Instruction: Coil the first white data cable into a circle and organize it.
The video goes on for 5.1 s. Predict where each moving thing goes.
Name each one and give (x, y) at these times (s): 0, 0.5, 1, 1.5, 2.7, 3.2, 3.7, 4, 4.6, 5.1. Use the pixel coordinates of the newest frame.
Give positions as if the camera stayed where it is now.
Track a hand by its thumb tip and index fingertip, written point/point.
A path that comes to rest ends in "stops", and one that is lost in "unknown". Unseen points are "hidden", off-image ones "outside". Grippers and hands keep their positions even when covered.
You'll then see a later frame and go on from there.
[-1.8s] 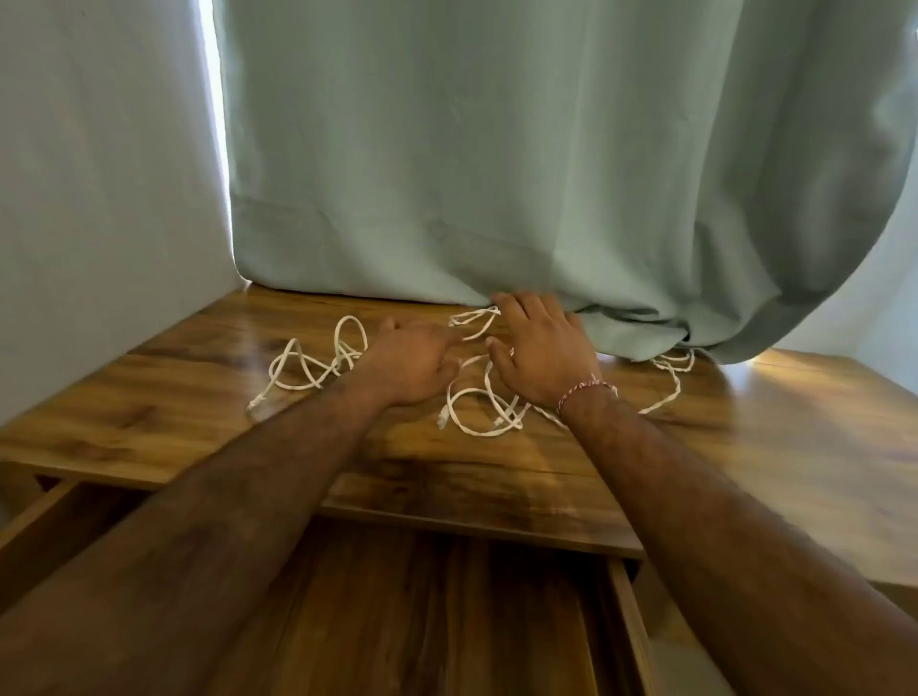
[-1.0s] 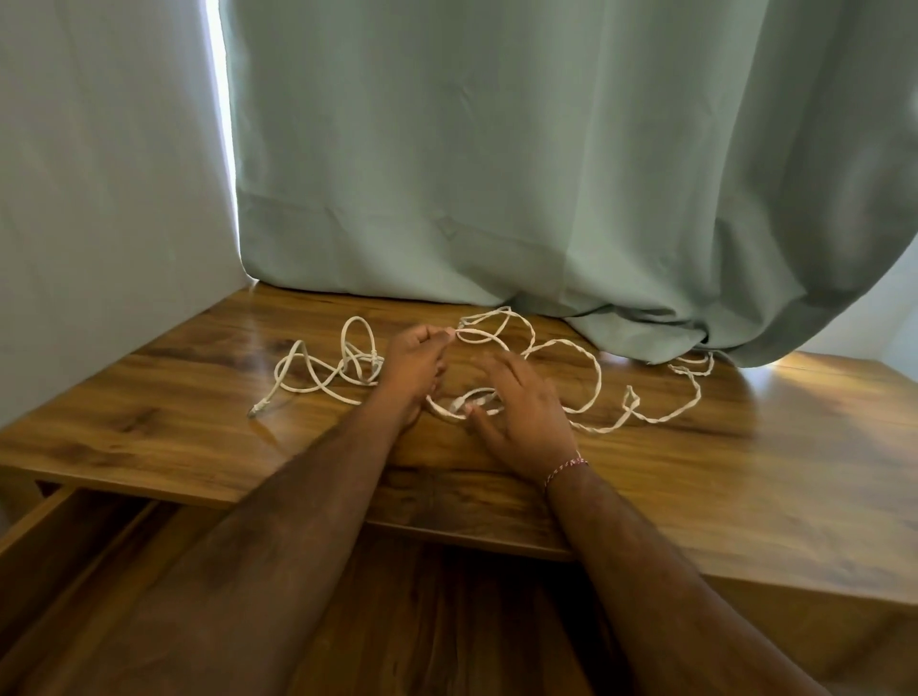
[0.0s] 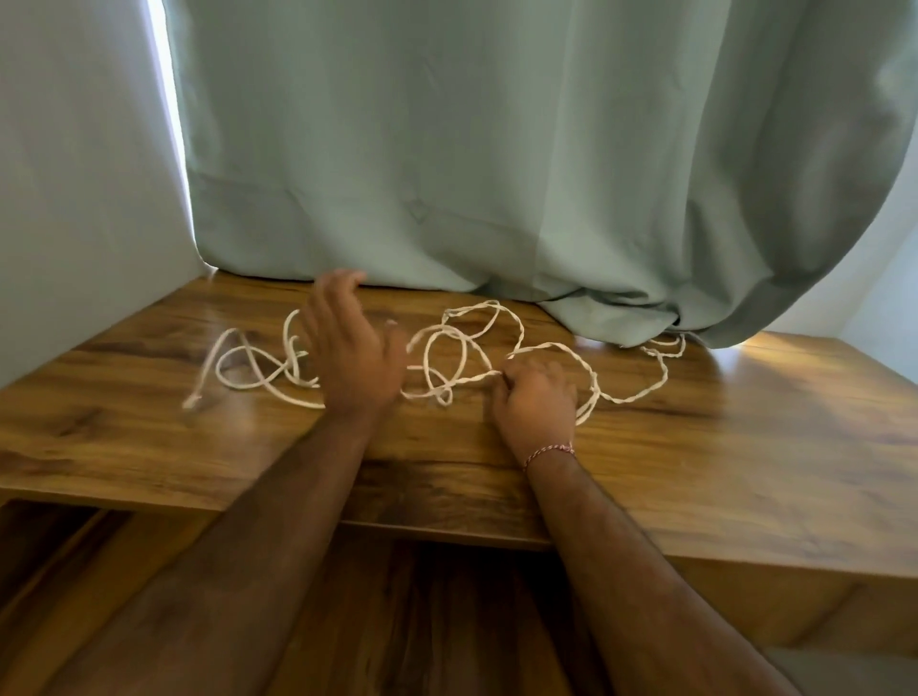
white data cable: (456, 352) (489, 368) (474, 364) (463, 341) (437, 318) (459, 304) (469, 308) (465, 308) (500, 321) (496, 323)
left hand: (392, 329)/(368, 289) (501, 422)/(503, 387) (468, 402)/(453, 362) (439, 356)/(432, 351) (355, 275)/(365, 252) (412, 235)/(427, 211) (411, 235)/(401, 246) (429, 263)/(428, 280) (493, 312)/(508, 316) (481, 324)/(475, 341)
right hand: (498, 378)/(498, 383) (511, 370)/(510, 374) (531, 371)/(525, 360) (483, 380)/(469, 359) (561, 361)/(540, 364) (498, 329)/(544, 283) (532, 253)/(521, 270) (511, 264)/(523, 309) (526, 246)/(517, 207) (511, 272)/(515, 281)

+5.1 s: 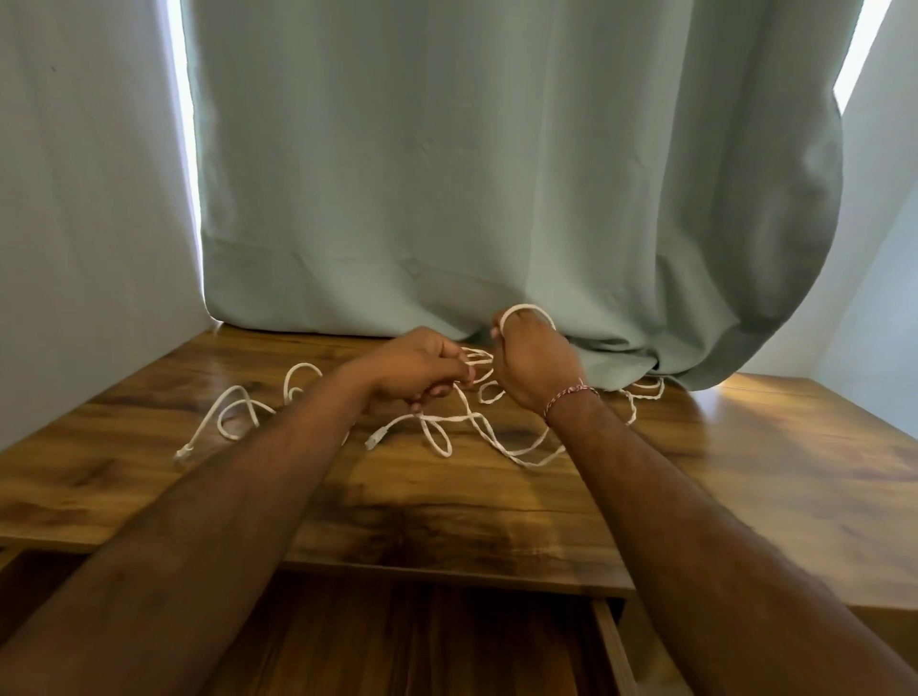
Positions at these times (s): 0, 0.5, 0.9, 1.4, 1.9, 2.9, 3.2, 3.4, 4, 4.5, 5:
white data cable: (485, 373) (467, 373) (488, 377) (515, 360) (493, 378) (528, 320) (518, 315) (510, 324) (484, 372) (490, 360) (519, 310)
left hand: (471, 375)/(466, 390) (470, 330)/(459, 330) (482, 324)/(502, 333) (480, 368)/(474, 390) (477, 340)/(448, 336) (494, 362)/(508, 363) (481, 361)/(473, 377) (466, 345)/(466, 347) (472, 356)/(463, 344) (470, 358)/(477, 356) (474, 379)/(494, 385)
right hand: (497, 328)/(500, 335) (467, 365)/(463, 399) (491, 297)/(461, 306) (500, 336)/(509, 358) (483, 335)/(490, 382) (567, 277)/(539, 256) (487, 320)/(484, 308) (479, 332)/(490, 348) (455, 380)/(473, 415) (511, 297)/(477, 309) (521, 273)/(509, 259)

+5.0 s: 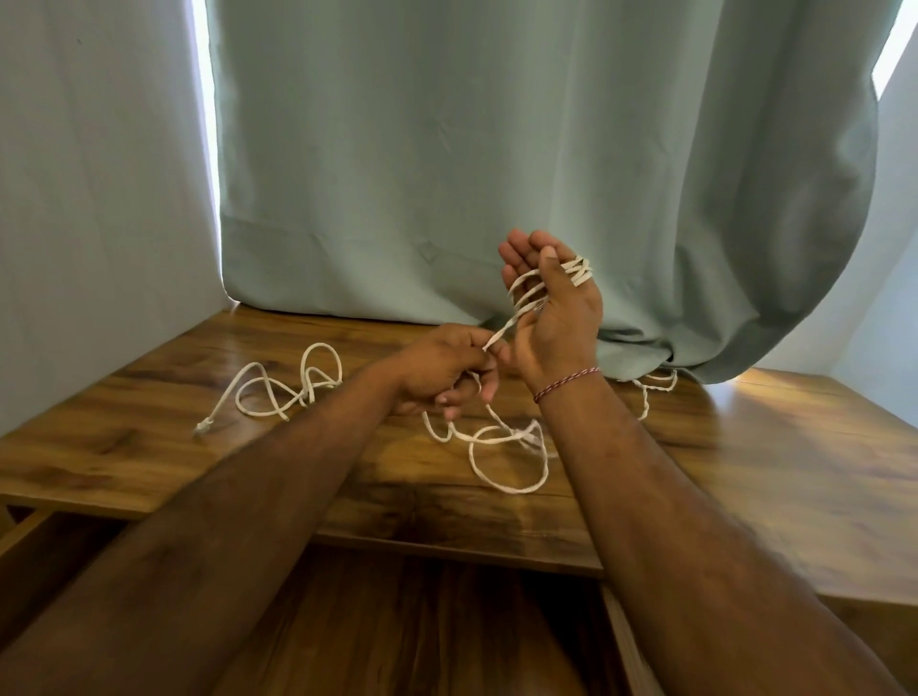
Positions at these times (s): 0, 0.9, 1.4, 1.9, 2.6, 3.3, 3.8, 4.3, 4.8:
white data cable: (538, 294) (499, 331) (515, 307) (561, 292) (491, 332) (514, 306) (549, 313) (482, 353) (480, 367)
left hand: (490, 362)/(509, 369) (489, 301)/(482, 314) (444, 288)/(447, 285) (459, 329)/(469, 339) (446, 288)/(454, 287) (429, 340)/(439, 342) (467, 374)/(459, 359) (460, 334)/(450, 335) (489, 326)/(505, 334)
right hand: (541, 256)/(530, 242) (471, 337)/(478, 379) (532, 265)/(511, 279) (570, 261)/(567, 251) (471, 304)/(475, 375) (527, 263)/(516, 256) (517, 316)/(506, 306) (464, 337)/(467, 399) (489, 344)/(504, 387)

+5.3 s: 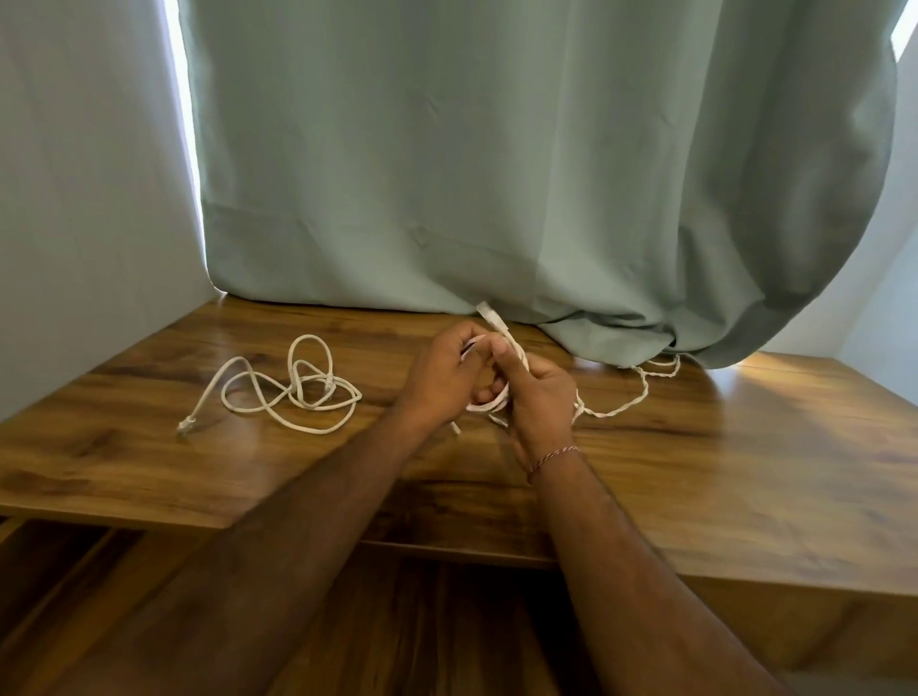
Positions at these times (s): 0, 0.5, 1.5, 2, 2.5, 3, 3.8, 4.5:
white data cable: (493, 373) (493, 394) (484, 411) (480, 402) (479, 404) (474, 407) (478, 391) (489, 406)
left hand: (494, 336)/(497, 355) (478, 359)/(488, 373) (475, 363)/(480, 378) (479, 366)/(487, 378) (472, 359)/(488, 382) (467, 362)/(480, 376) (464, 358)/(473, 364) (481, 370)/(483, 382)
right hand: (495, 349)/(493, 375) (520, 368)/(502, 382) (514, 369)/(485, 363) (484, 404)/(504, 355) (478, 400)/(497, 370) (464, 413)/(473, 385) (547, 353)/(547, 347) (493, 376)/(494, 378)

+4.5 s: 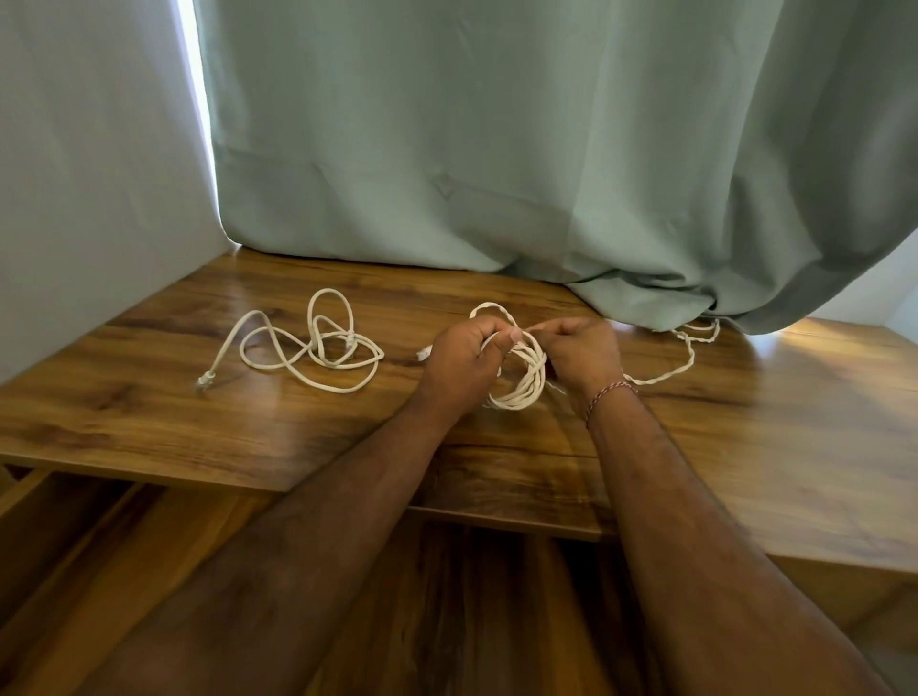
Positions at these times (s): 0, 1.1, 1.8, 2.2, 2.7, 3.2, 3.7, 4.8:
white data cable: (519, 369) (506, 351) (497, 353) (493, 351) (517, 371) (591, 569) (574, 470) (569, 421)
left hand: (513, 329)/(514, 343) (508, 324)/(505, 328) (498, 320)/(483, 329) (488, 315)/(485, 324) (499, 337)/(501, 345) (558, 532)/(559, 514) (553, 434)/(555, 436) (544, 374)/(547, 373)
right hand: (524, 337)/(525, 339) (508, 365)/(518, 377) (509, 355)/(513, 391) (516, 362)/(525, 398) (526, 378)/(542, 342) (587, 542)/(565, 505) (572, 455)/(556, 429) (608, 381)/(586, 380)

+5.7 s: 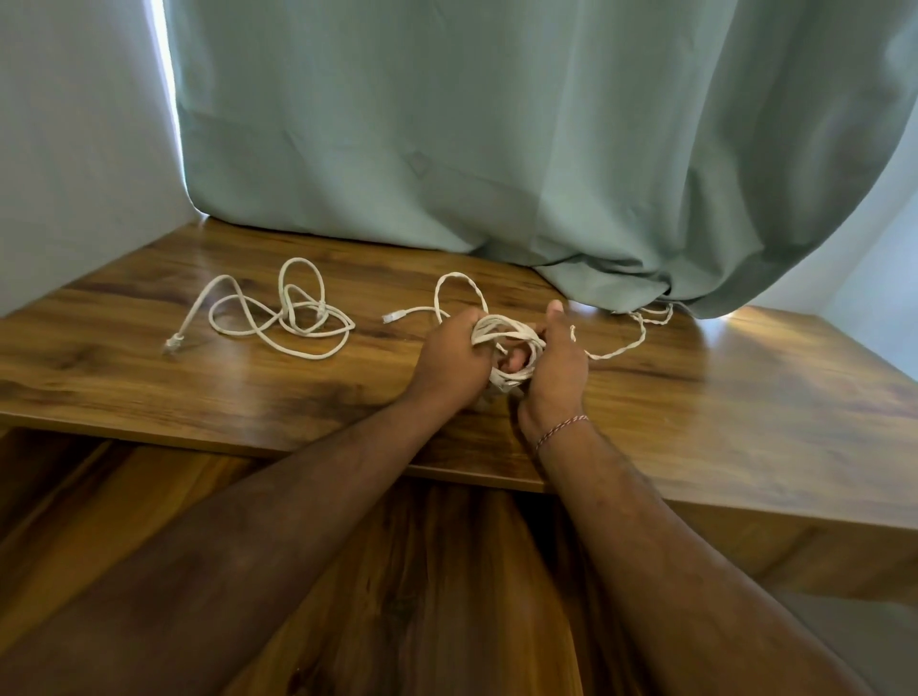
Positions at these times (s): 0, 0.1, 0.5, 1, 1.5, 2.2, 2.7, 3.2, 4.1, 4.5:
white data cable: (508, 350) (507, 350) (493, 345) (459, 323) (429, 319) (446, 306) (448, 308) (447, 325) (457, 318) (461, 317)
left hand: (488, 336)/(499, 335) (497, 340)/(507, 343) (502, 318)/(507, 337) (458, 301)/(458, 321) (423, 286)/(427, 303) (422, 277)/(440, 294) (417, 280)/(431, 302) (433, 297)/(459, 316) (443, 289)/(443, 307) (436, 295)/(447, 321)
right hand: (550, 305)/(520, 336) (547, 311)/(531, 336) (524, 289)/(509, 323) (448, 358)/(446, 342) (456, 388)/(465, 402) (483, 352)/(483, 343) (451, 334)/(450, 317) (448, 336)/(475, 296) (483, 322)/(490, 322) (510, 314)/(514, 318)

